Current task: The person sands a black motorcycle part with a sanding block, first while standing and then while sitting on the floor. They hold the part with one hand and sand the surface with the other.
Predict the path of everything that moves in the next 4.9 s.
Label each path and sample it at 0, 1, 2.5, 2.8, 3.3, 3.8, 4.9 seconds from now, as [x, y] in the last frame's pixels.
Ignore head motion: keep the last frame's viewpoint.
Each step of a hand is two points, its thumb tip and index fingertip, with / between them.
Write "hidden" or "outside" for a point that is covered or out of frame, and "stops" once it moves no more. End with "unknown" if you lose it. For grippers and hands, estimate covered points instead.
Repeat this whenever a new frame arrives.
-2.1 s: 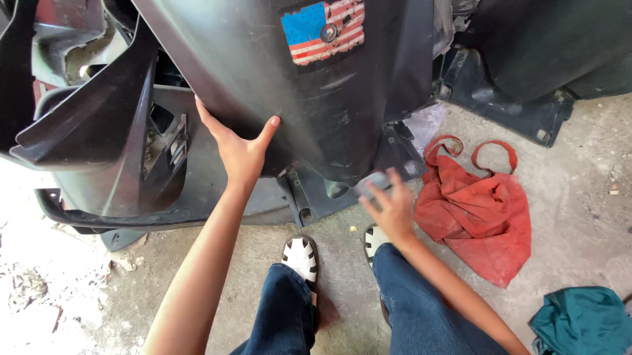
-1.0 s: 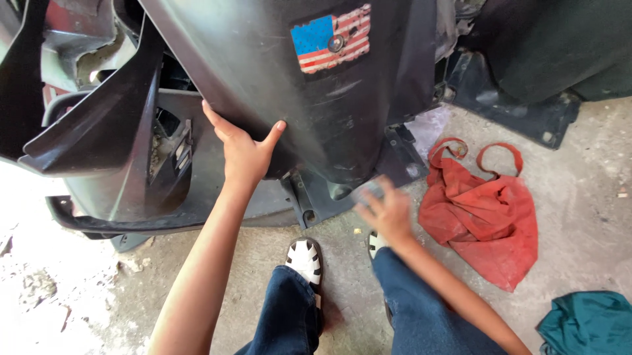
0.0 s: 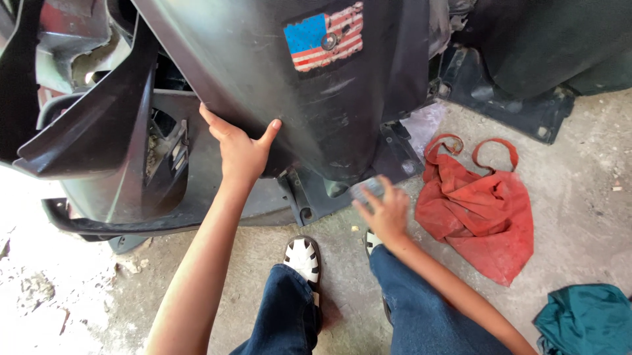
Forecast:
small gray sanding block: [367, 191] [343, 203] [330, 202] [332, 202] [329, 192] [322, 210] [323, 197]
right hand: [357, 203]/[364, 188] [338, 221]/[335, 203] [338, 215]/[321, 207] [337, 214]/[322, 204] [330, 212]/[317, 206] [330, 217]/[313, 210] [322, 209]/[311, 198]

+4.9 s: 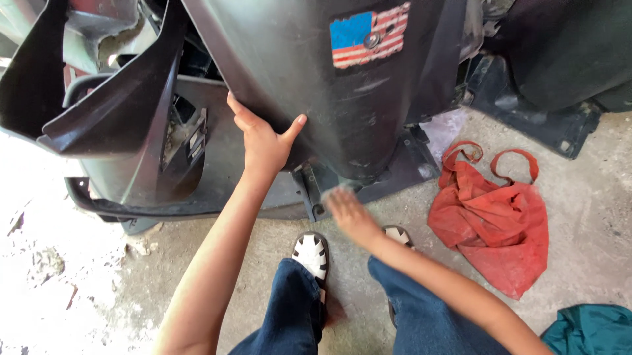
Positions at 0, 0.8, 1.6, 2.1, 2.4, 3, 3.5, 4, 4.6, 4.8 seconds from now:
small gray sanding block: [337, 196] [331, 196] [319, 205] [333, 187] [338, 190] [332, 207] [324, 196] [322, 193] [320, 182] [312, 201]
right hand: [334, 208]/[325, 197] [338, 211]/[323, 198] [330, 212]/[312, 202] [339, 210]/[325, 197] [344, 213]/[328, 198] [339, 211]/[326, 201] [328, 213]/[317, 200] [331, 203]/[319, 188] [333, 195]/[316, 182] [323, 209]/[310, 194]

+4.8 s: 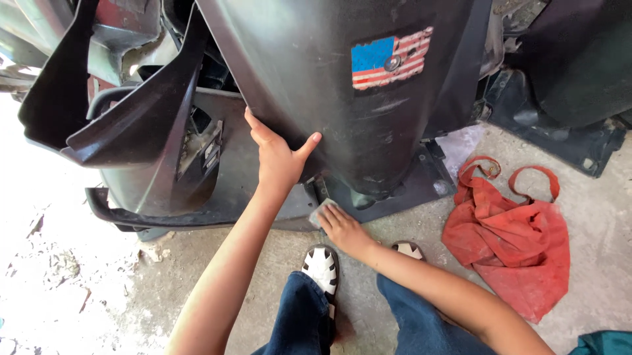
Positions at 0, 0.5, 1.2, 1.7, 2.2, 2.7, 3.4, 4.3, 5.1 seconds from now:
small gray sanding block: [324, 213] [329, 194] [326, 190] [315, 206] [320, 186] [310, 200] [308, 199] [317, 190] [310, 199]
right hand: [335, 221]/[322, 205] [333, 213]/[322, 196] [335, 203]/[325, 188] [323, 215]/[313, 202] [328, 198]/[320, 183] [319, 211]/[309, 198] [315, 210]/[307, 197] [325, 201]/[314, 188] [320, 210]/[307, 198]

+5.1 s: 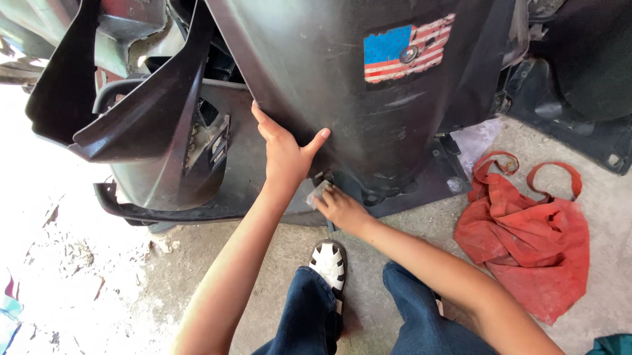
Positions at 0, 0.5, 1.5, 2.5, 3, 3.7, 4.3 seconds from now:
small gray sanding block: [319, 194] [332, 183] [342, 197] [322, 214] [330, 181] [329, 182] [330, 213]
right hand: [329, 205]/[316, 193] [341, 198]/[325, 185] [354, 212]/[333, 198] [329, 225]/[316, 211] [332, 202]/[324, 187] [335, 200]/[325, 186] [338, 222]/[327, 209]

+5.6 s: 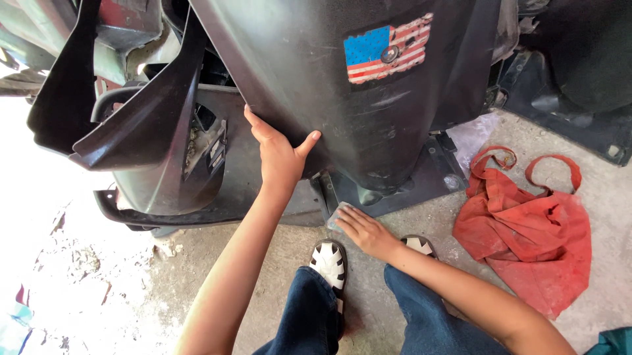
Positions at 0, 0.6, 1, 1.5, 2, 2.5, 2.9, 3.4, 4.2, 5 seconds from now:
small gray sanding block: [341, 216] [341, 223] [345, 211] [343, 223] [355, 205] [346, 228] [354, 214] [363, 214] [363, 213] [348, 209]
right hand: [352, 230]/[337, 217] [351, 235]/[335, 226] [341, 233]/[337, 217] [341, 243]/[335, 226] [349, 223]/[350, 206] [343, 242]/[343, 227] [344, 235]/[347, 222] [358, 228]/[360, 216] [358, 234]/[354, 224] [340, 228]/[340, 216]

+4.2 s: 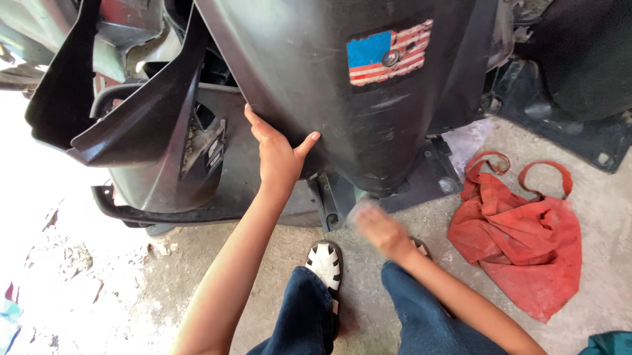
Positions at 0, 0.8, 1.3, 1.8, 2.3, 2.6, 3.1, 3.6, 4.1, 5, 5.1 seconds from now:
small gray sanding block: [361, 213] [346, 209] [330, 219] [325, 223] [334, 195] [335, 187] [334, 198] [338, 204] [345, 205] [343, 217] [341, 225]
right hand: [356, 234]/[353, 224] [338, 228]/[339, 217] [328, 231]/[328, 218] [325, 244]/[323, 230] [333, 213]/[321, 198] [327, 207]/[324, 189] [330, 212]/[319, 199] [338, 219]/[331, 205] [346, 219]/[340, 208] [353, 228]/[336, 218] [347, 231]/[333, 224]

